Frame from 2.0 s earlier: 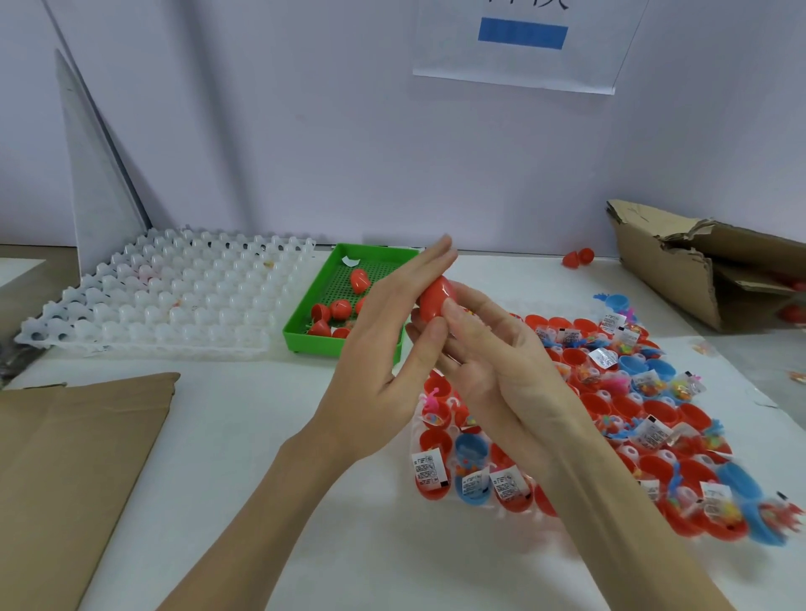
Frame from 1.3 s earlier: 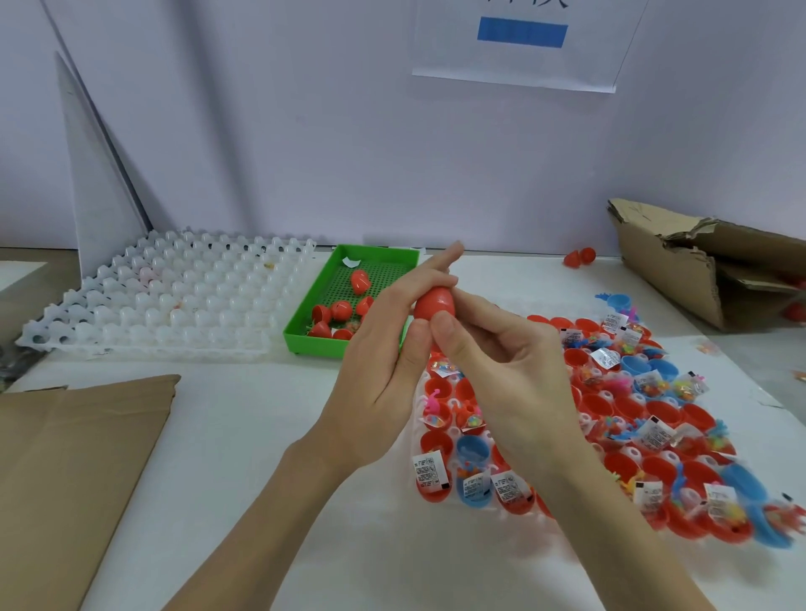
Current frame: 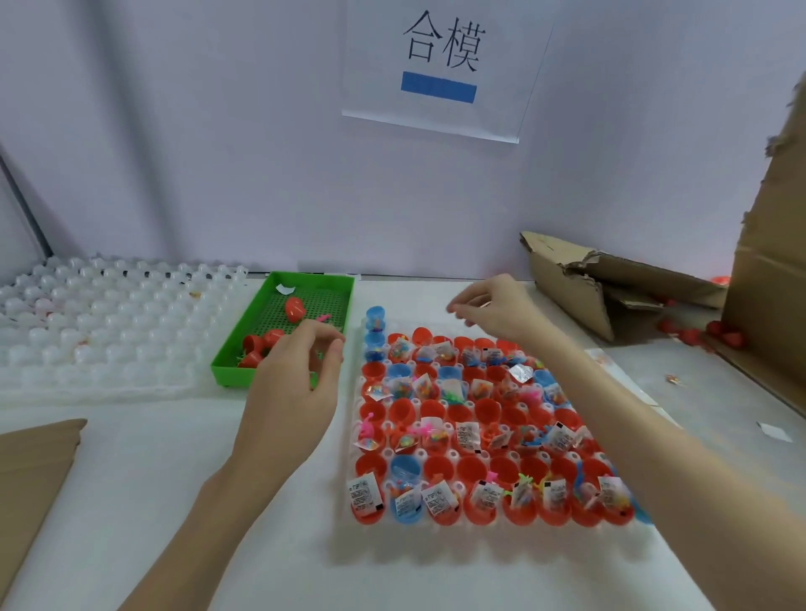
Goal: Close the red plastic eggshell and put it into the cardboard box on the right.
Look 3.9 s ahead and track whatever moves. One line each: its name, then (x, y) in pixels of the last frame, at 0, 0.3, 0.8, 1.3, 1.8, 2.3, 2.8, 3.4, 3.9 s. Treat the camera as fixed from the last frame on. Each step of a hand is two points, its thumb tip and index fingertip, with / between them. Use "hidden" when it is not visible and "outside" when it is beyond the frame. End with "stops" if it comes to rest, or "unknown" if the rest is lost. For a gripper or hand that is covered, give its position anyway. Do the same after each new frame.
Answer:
red plastic eggshell: (399, 346) (399, 346) (395, 346) (388, 306) (359, 339) (356, 345) (356, 337) (354, 338) (341, 338)
left hand: (336, 345)/(344, 344) (333, 355)/(340, 362) (331, 352)/(337, 362) (374, 353)/(354, 322) (345, 345)/(347, 338) (357, 343)/(353, 339) (355, 345)/(358, 323) (353, 340)/(349, 324) (346, 336)/(323, 304)
right hand: (457, 306)/(450, 309) (386, 311)/(385, 312) (399, 329)/(398, 324) (409, 284)/(409, 289) (381, 325)/(387, 328) (357, 347)/(364, 327) (377, 327)/(366, 314) (374, 329)/(369, 313) (361, 334)/(360, 316)

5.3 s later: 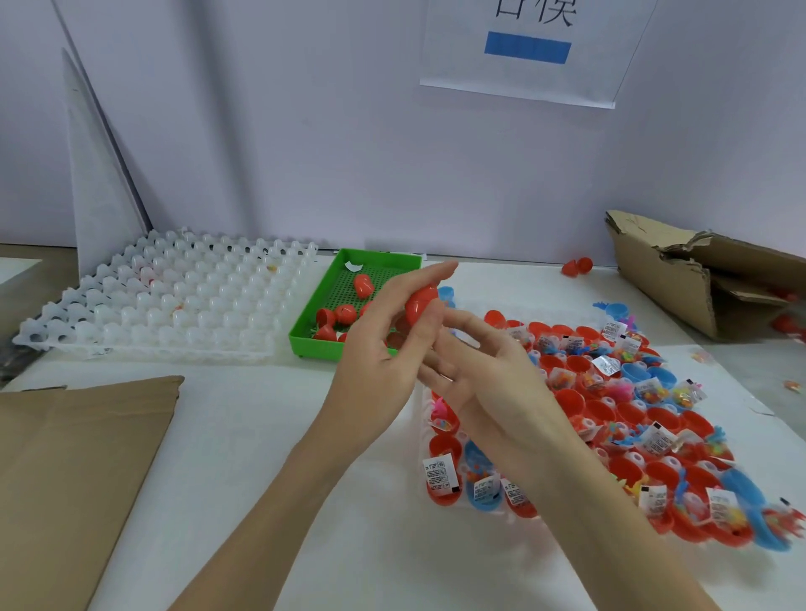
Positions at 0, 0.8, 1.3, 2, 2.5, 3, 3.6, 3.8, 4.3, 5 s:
red plastic eggshell: (422, 305) (423, 297) (432, 297) (435, 298) (419, 305) (421, 304) (422, 306) (425, 307) (427, 306) (433, 317)
left hand: (433, 300)/(448, 266) (432, 307)/(438, 264) (442, 307)/(442, 272) (447, 310)/(443, 262) (454, 315)/(435, 275) (438, 310)/(433, 269) (441, 315)/(433, 282) (440, 315)/(434, 287) (439, 313)/(443, 282) (451, 318)/(443, 300)
right hand: (425, 320)/(412, 310) (440, 301)/(398, 293) (442, 301)/(405, 284) (448, 297)/(410, 290) (437, 304)/(406, 295) (433, 304)/(406, 295) (435, 305)/(412, 292) (435, 307)/(415, 295) (444, 295)/(396, 297) (442, 311)/(418, 307)

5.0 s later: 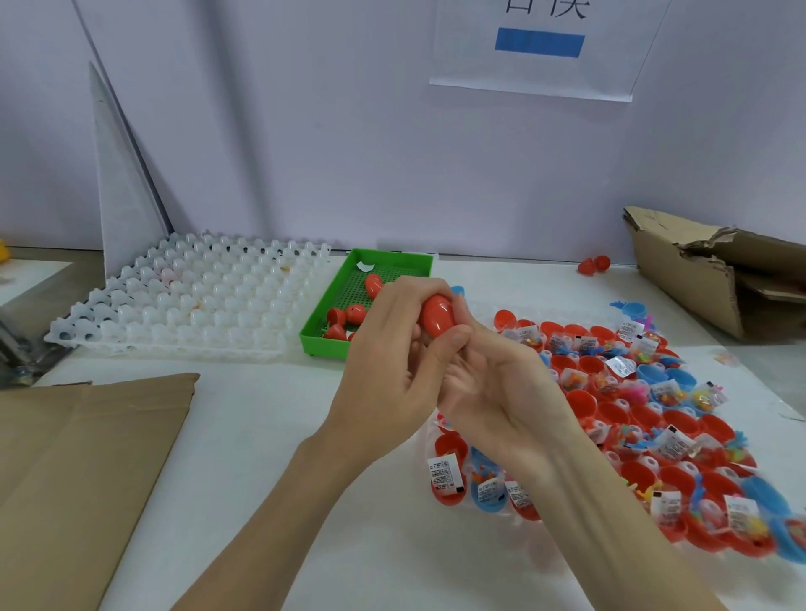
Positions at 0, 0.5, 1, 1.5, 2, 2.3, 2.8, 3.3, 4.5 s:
red plastic eggshell: (437, 316) (440, 311) (444, 319) (432, 299) (441, 295) (433, 293) (438, 289) (433, 299) (432, 300)
left hand: (455, 318)/(448, 300) (457, 317)/(456, 274) (458, 321)/(458, 304) (410, 293)/(439, 276) (416, 288)/(424, 277) (428, 302)/(426, 268) (436, 305)/(430, 265) (415, 302)/(445, 275) (434, 304)/(445, 273)
right hand: (446, 310)/(420, 306) (453, 299)/(412, 295) (454, 310)/(428, 297) (452, 301)/(426, 284) (452, 301)/(453, 286) (449, 306)/(454, 285) (458, 306)/(461, 274) (436, 316)/(430, 303) (458, 302)/(437, 285)

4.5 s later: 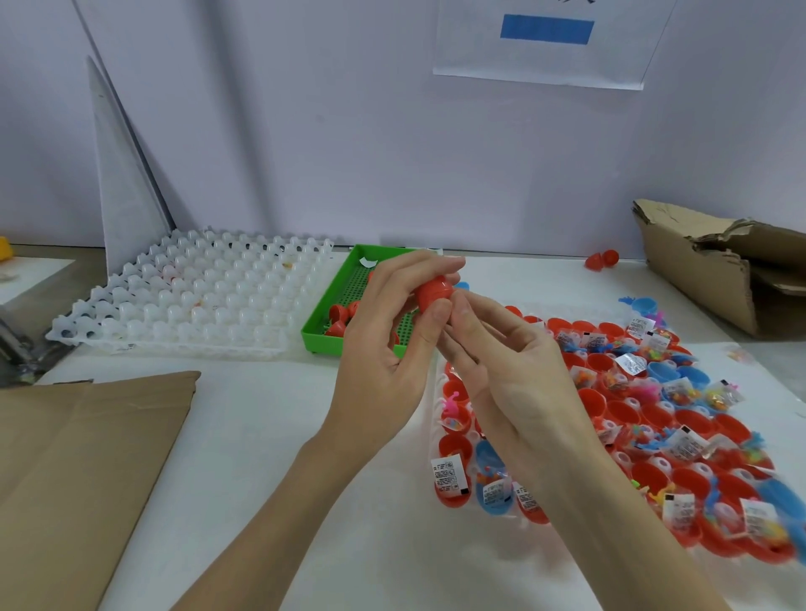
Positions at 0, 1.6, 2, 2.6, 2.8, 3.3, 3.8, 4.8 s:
red plastic eggshell: (435, 296) hidden hidden (458, 291) (562, 249) (718, 207) hidden hidden

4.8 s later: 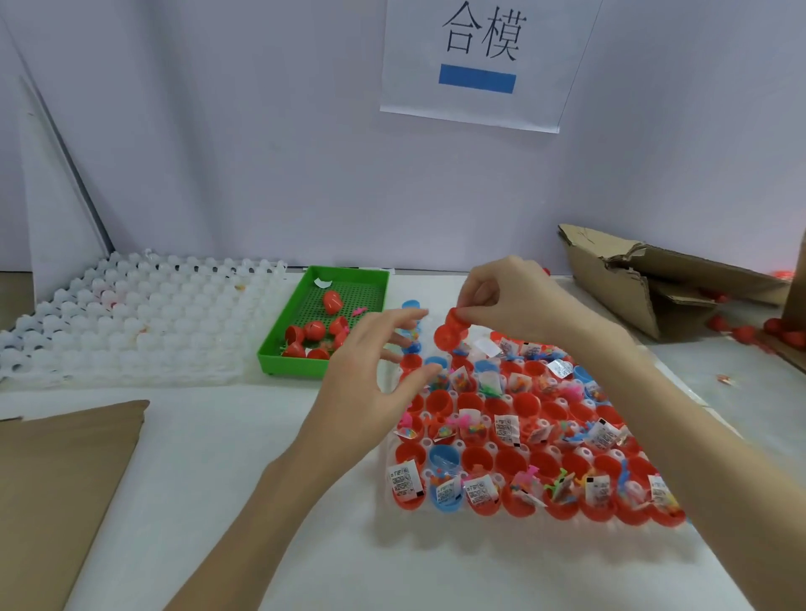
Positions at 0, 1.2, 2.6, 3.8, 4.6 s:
red plastic eggshell: (452, 330) (407, 334) stops
left hand: (439, 364)/(429, 313) (404, 332)/(393, 315) (404, 346)/(401, 323) (421, 356)/(409, 308) (387, 347)/(390, 341)
right hand: (458, 309)/(462, 307) (419, 320)/(412, 320) (426, 325)/(427, 319) (420, 325)/(420, 318) (399, 341)/(406, 329)

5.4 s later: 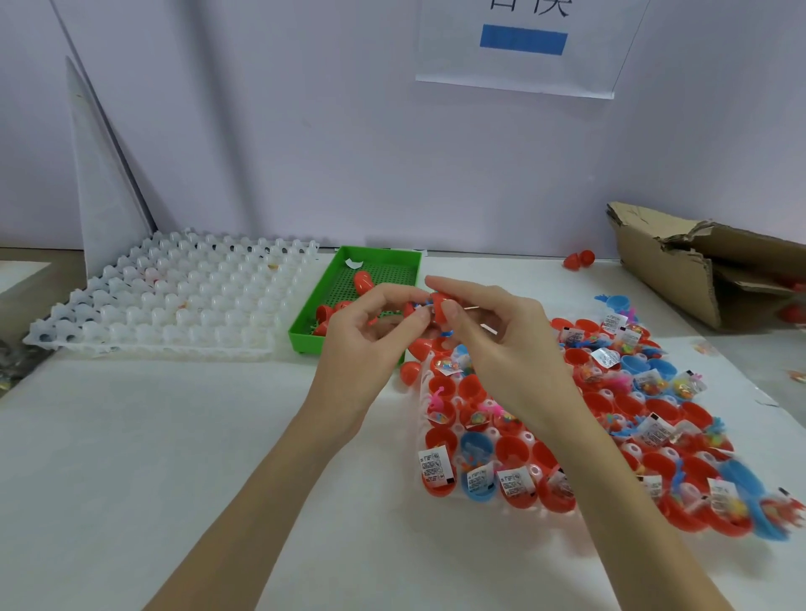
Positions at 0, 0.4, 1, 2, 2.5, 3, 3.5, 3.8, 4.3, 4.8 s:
red plastic eggshell: (432, 310) (427, 306) (422, 305) (428, 302) (419, 290) (418, 291) (422, 299) (432, 293) (428, 295) (436, 296)
left hand: (421, 310)/(429, 300) (416, 310)/(426, 289) (420, 304)/(412, 284) (426, 319)/(425, 279) (422, 298)/(426, 252) (421, 288)/(437, 264) (409, 278)/(441, 273) (433, 302)/(434, 274) (428, 301)/(428, 278) (402, 282)/(421, 272)
right hand: (447, 303)/(430, 274) (439, 299)/(441, 285) (440, 297)/(438, 286) (448, 294)/(437, 286) (431, 309)/(409, 280) (434, 288)/(400, 276) (440, 295)/(405, 290) (455, 273)/(392, 288) (449, 279)/(386, 301) (414, 304)/(429, 278)

